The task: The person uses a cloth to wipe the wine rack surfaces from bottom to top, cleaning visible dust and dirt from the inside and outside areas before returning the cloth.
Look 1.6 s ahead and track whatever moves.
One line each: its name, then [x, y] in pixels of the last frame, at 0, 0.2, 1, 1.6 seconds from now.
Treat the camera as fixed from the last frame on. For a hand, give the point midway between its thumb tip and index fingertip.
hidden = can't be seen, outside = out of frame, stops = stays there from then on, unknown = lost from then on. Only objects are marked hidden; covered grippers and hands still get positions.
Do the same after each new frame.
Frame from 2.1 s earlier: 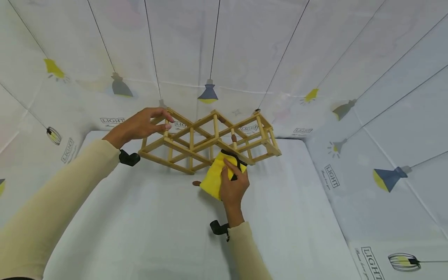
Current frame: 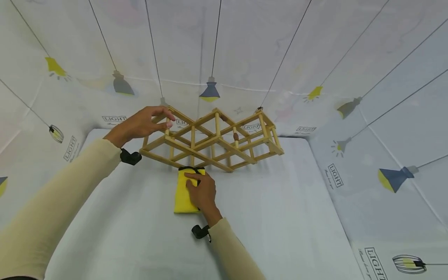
yellow cloth with black trim: [188, 190] [193, 190] [193, 187] [223, 163]
right hand: [193, 176] [199, 174] [202, 172] [219, 156]

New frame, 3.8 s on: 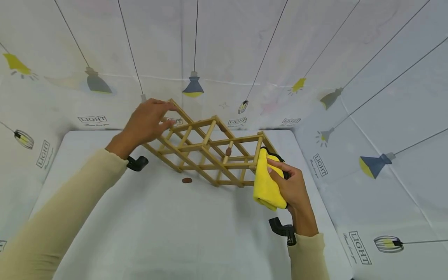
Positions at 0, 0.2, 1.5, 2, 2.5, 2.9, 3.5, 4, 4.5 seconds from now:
yellow cloth with black trim: [270, 180] [268, 181] [290, 175] [292, 172] [290, 183] [268, 163] [272, 157] [279, 144] [289, 154]
left hand: [187, 119] [210, 132] [217, 142] stops
right hand: [271, 163] [269, 165] [289, 163] [288, 164] [285, 173] [266, 151] [269, 150] [281, 133] [290, 143]

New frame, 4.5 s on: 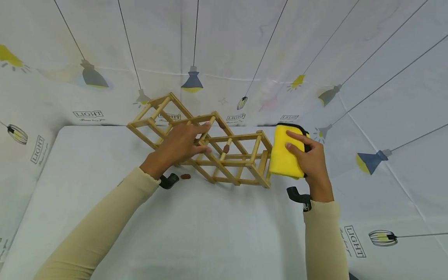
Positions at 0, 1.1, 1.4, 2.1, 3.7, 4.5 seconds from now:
yellow cloth with black trim: [288, 151] [249, 154] [226, 163] [229, 170] [235, 175] [221, 125]
left hand: [217, 139] [206, 140] [173, 134] [167, 139] stops
right hand: [289, 139] [251, 140] [228, 150] [229, 156] [241, 159] [222, 118]

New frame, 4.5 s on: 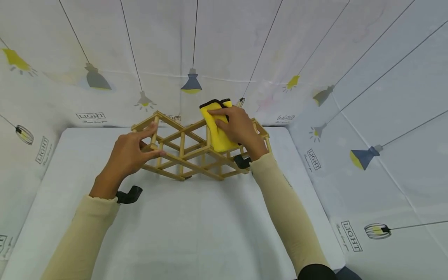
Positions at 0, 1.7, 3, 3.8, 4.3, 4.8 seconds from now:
yellow cloth with black trim: [220, 124] [242, 121] [231, 127] [236, 124] [235, 110] [233, 113]
small brown piece of dirt: hidden [227, 145] [228, 147] [232, 162] [234, 172] [234, 172]
right hand: [220, 117] [240, 115] [232, 126] [237, 119] [235, 105] [229, 113]

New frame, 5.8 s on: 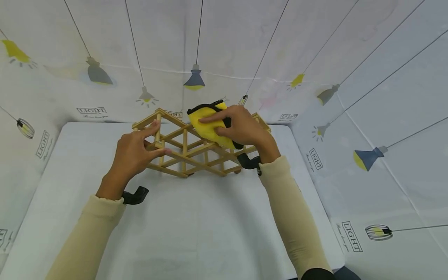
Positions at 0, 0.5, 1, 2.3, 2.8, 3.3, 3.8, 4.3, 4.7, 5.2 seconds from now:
yellow cloth with black trim: [213, 124] [194, 140] [188, 163] [195, 163] [195, 153] [171, 110] [175, 109] [189, 107] [181, 126] [181, 117]
left hand: [173, 137] [168, 139] [164, 142] stops
right hand: [215, 123] [193, 129] [184, 153] [201, 150] [198, 139] [174, 104] [177, 108] [189, 108] [184, 126] [185, 118]

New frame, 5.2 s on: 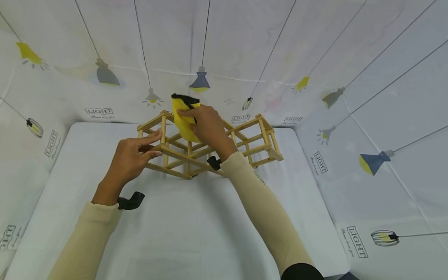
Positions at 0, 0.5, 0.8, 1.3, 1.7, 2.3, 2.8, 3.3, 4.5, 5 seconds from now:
yellow cloth with black trim: [186, 117] [191, 114] [189, 124] [200, 104] [206, 94] [183, 107] [176, 130] [171, 132] [116, 140] [119, 124]
left hand: [170, 144] [169, 144] [169, 144] [169, 144] [169, 144] [169, 144] [168, 145] [168, 147] [146, 162] [147, 162]
right hand: [190, 119] [191, 121] [193, 118] [200, 103] [204, 97] [183, 109] [178, 124] [173, 130] [125, 139] [129, 128]

